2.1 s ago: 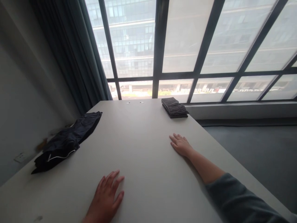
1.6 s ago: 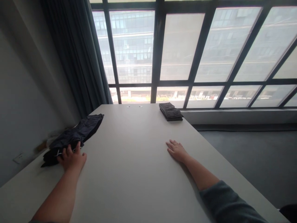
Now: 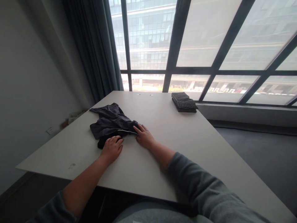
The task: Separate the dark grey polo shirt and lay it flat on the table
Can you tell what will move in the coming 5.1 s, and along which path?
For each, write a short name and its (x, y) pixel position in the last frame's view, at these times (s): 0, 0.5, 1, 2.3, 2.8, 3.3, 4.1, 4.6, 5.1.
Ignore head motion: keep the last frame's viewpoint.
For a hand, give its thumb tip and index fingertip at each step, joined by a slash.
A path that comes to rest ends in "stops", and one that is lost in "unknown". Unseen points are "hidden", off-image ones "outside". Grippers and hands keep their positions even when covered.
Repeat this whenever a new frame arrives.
dark grey polo shirt: (113, 122) (143, 116) (156, 122) (156, 121) (158, 122) (151, 135) (148, 148) (150, 145) (147, 147)
black garment with white tag: (105, 141) (100, 121) (100, 117) (110, 111) stops
left hand: (121, 146)/(124, 141) (107, 129)/(107, 127) (113, 119)/(111, 118) (153, 130)/(155, 126) unknown
right hand: (138, 139)/(134, 128) (176, 113)/(175, 114) (180, 140)/(177, 130) (174, 144)/(169, 133) (200, 121)/(200, 116) (201, 122)/(198, 119) (167, 145)/(164, 138) (174, 127)/(174, 131) (160, 146)/(154, 139)

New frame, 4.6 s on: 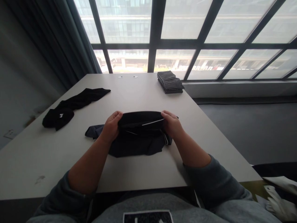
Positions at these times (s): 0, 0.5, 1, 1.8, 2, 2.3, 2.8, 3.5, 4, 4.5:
left hand: (122, 112)/(123, 117) (124, 115)/(122, 114) (130, 123)/(132, 123) (131, 122)/(132, 122) (140, 126)/(140, 123) (141, 130)/(143, 129) (138, 134)/(142, 131) (140, 127)/(141, 128) (137, 126)/(138, 127) (137, 129)/(137, 127)
right hand: (161, 113)/(161, 117) (147, 134)/(140, 129) (154, 120)/(150, 118) (160, 120)/(159, 121) (153, 123)/(154, 126) (150, 128)/(146, 125) (157, 121)/(155, 121) (144, 126)/(148, 125) (149, 124)/(147, 120) (148, 129)/(148, 125)

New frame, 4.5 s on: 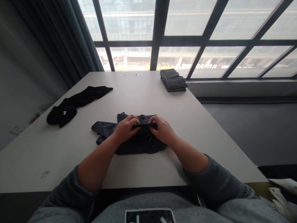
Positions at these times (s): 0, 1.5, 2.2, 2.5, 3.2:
dark grey polo shirt: (136, 136) (137, 135) (138, 131) (138, 131) (135, 129)
left hand: (139, 127)/(139, 125) (133, 124)/(128, 115) (109, 110)/(108, 109) (110, 112)/(108, 113) (98, 110)/(103, 109)
right hand: (150, 127)/(150, 123) (153, 126)/(155, 110) (182, 113)/(180, 112) (185, 115)/(184, 115) (177, 109)/(176, 111)

